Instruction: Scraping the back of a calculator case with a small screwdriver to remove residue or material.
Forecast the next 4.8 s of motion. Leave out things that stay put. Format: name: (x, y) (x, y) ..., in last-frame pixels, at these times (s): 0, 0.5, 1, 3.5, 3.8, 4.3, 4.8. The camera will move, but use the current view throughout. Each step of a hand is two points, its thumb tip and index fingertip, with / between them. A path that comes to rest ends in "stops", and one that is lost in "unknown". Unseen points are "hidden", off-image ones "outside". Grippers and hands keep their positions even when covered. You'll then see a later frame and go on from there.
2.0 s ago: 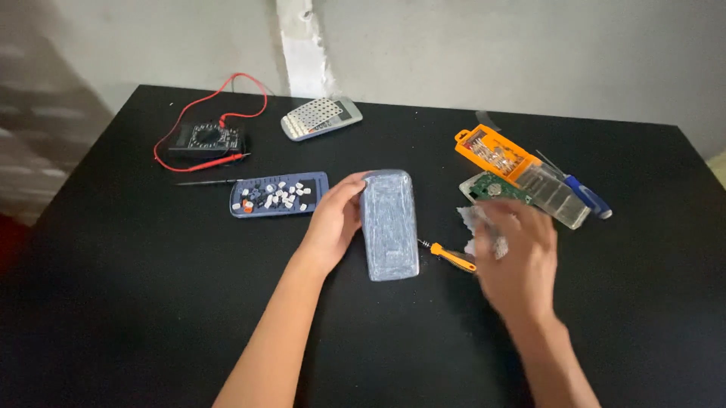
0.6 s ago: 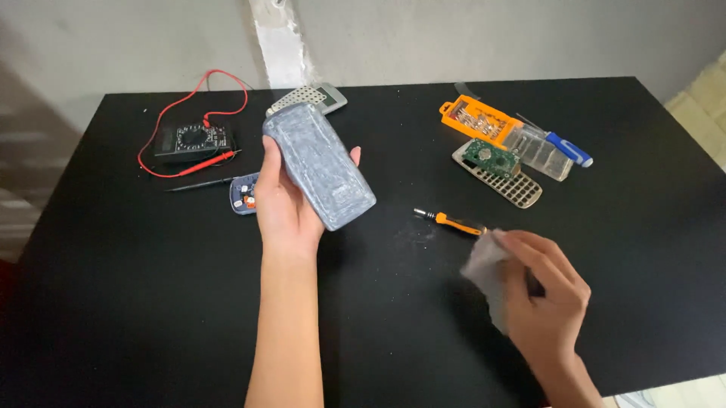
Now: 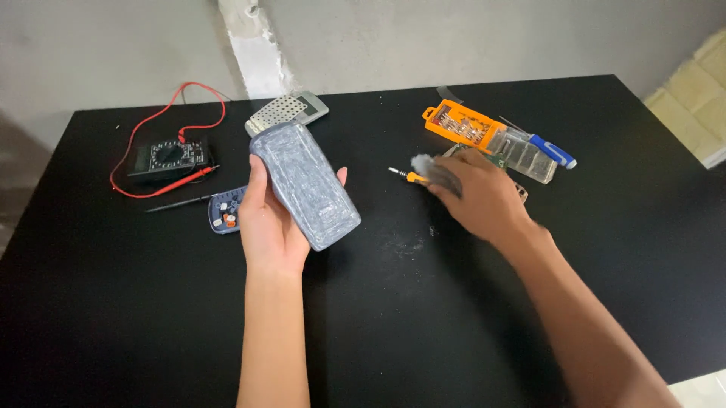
scratched blue calculator case: (305, 185) (317, 187) (341, 162) (387, 211) (373, 215) (368, 212) (374, 221)
gray cloth: (436, 172) (358, 262) hidden (573, 157) (375, 241) (529, 255) (556, 240)
left hand: (254, 144)/(281, 135) (265, 154)/(289, 131) (312, 105)/(330, 81) (369, 173)/(360, 147) (339, 178)/(344, 162) (314, 167)/(354, 138) (326, 173)/(370, 151)
right hand: (434, 187)/(436, 162) (353, 283)/(369, 231) (319, 321)/(319, 284) (611, 149)/(603, 173) (369, 271)/(372, 268) (548, 231)/(547, 223) (443, 192)/(437, 170)

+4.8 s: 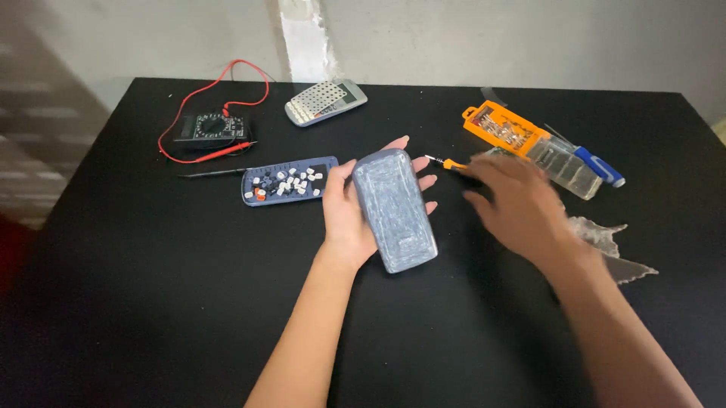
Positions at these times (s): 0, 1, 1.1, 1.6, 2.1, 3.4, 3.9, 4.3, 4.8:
small orange and black screwdriver: (456, 167) (436, 219) (433, 217) (435, 218) (435, 217) (428, 216) (426, 229) (434, 223) (460, 198)
left hand: (354, 157)/(401, 140) (382, 157)/(424, 152) (380, 158)/(423, 153) (379, 159)/(421, 154) (379, 160)/(422, 154) (375, 164)/(415, 156) (375, 164)/(416, 157) (379, 160)/(422, 156) (393, 150)/(427, 163)
right hand: (470, 192)/(467, 169) (421, 207)/(411, 195) (417, 203)/(406, 194) (415, 203)/(406, 196) (417, 203)/(410, 195) (414, 203)/(406, 193) (413, 219)/(404, 213) (421, 210)/(412, 207) (431, 199)/(446, 187)

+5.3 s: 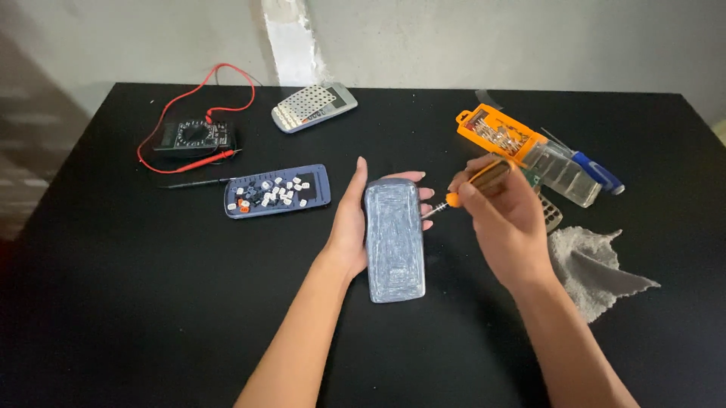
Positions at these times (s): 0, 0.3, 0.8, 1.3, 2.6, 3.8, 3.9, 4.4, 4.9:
scratched blue calculator case: (395, 240) (395, 238) (392, 239) (402, 244) (406, 247) (406, 255) stops
small orange and black screwdriver: (471, 188) (455, 128) (403, 160) (418, 169) (425, 176) (393, 199) (395, 197) (391, 201) hidden
left hand: (366, 156)/(422, 173) (379, 172)/(422, 172) (373, 170)/(397, 182) (388, 178)/(422, 185) (392, 179)/(438, 186) (379, 188)/(400, 202) (380, 192)/(399, 204) (379, 199)/(400, 213) (380, 200)/(398, 215)
right hand: (463, 190)/(463, 165) (437, 131)/(446, 80) (389, 120)/(369, 113) (437, 90)/(421, 141) (442, 87)/(413, 136) (399, 110)/(379, 154) (401, 104)/(379, 156) (399, 114)/(375, 157) (395, 109)/(375, 159)

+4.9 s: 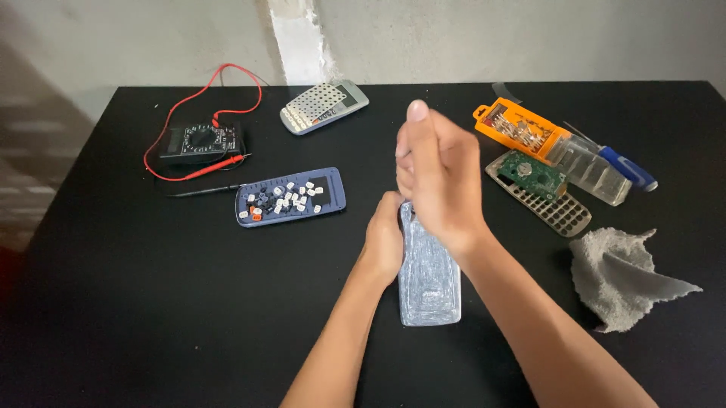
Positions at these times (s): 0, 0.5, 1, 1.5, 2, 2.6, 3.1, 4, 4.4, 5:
small orange and black screwdriver: hidden hidden hidden (413, 208) (414, 198) hidden hidden hidden hidden (409, 250)
left hand: (396, 202)/(415, 217) (391, 201)/(414, 214) (398, 196)/(419, 209) (397, 199)/(417, 209) (402, 195)/(423, 203) (398, 199)/(419, 208) (400, 201)/(419, 211) (395, 198)/(417, 209) (392, 196)/(415, 209) (393, 190)/(416, 198)
right hand: (420, 109)/(397, 163) (418, 114)/(394, 162) (415, 104)/(392, 154) (425, 111)/(395, 149) (440, 104)/(407, 146) (422, 113)/(398, 156) (427, 111)/(398, 153) (425, 121)/(400, 162) (428, 141)/(399, 181) (434, 157)/(406, 199)

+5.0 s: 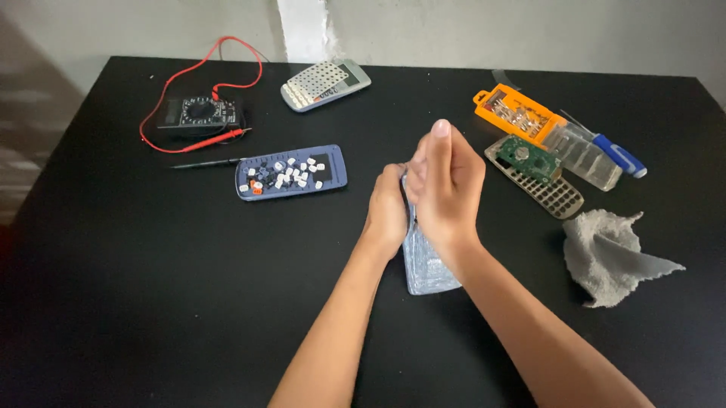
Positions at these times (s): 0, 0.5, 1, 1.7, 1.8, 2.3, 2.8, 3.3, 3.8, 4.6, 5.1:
scratched blue calculator case: (429, 243) (426, 240) (427, 240) (423, 227) (423, 227) (422, 218) (400, 196) (396, 194) (390, 191) (392, 193) (396, 193)
small orange and black screwdriver: (416, 220) (416, 222) (419, 237) (432, 241) (444, 235) (501, 175) (457, 165) (420, 198) (412, 227) (406, 244) (411, 244)
left hand: (398, 165)/(419, 175) (392, 160)/(428, 186) (402, 158)/(435, 158) (413, 155)/(444, 160) (413, 154)/(447, 159) (395, 159)/(441, 142) (360, 136)/(403, 123) (355, 138)/(396, 126) (350, 138)/(388, 129) (351, 146)/(384, 136) (353, 147)/(388, 136)
right hand: (445, 127)/(415, 170) (449, 138)/(418, 174) (455, 151)/(421, 188) (479, 166)/(444, 206) (483, 166)/(447, 211) (521, 155)/(526, 135) (469, 161)/(489, 164) (412, 201)/(407, 184) (406, 236)/(408, 222) (407, 252)/(411, 247) (404, 249)/(406, 237)

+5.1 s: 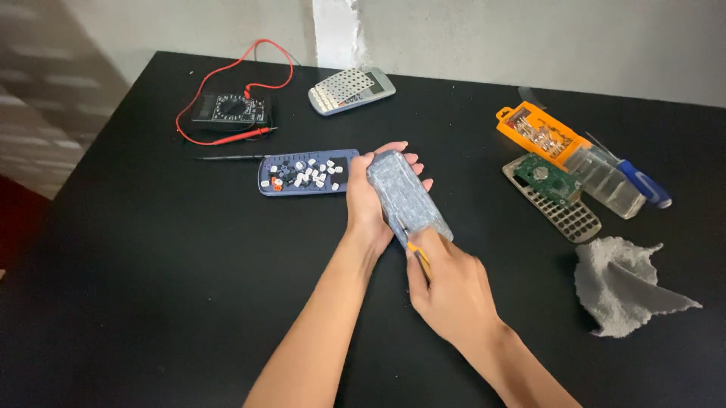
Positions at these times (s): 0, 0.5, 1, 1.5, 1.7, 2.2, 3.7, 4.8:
small orange and black screwdriver: (419, 254) (418, 252) (418, 254) (418, 250) (422, 259) (430, 270) (422, 267) (412, 236)
right hand: (411, 258)/(415, 247) (407, 256)/(418, 248) (406, 257)/(416, 248) (408, 254)/(414, 239) (414, 266)/(422, 257) (418, 273)/(432, 268) (422, 273)/(434, 270) (396, 232)/(404, 234)

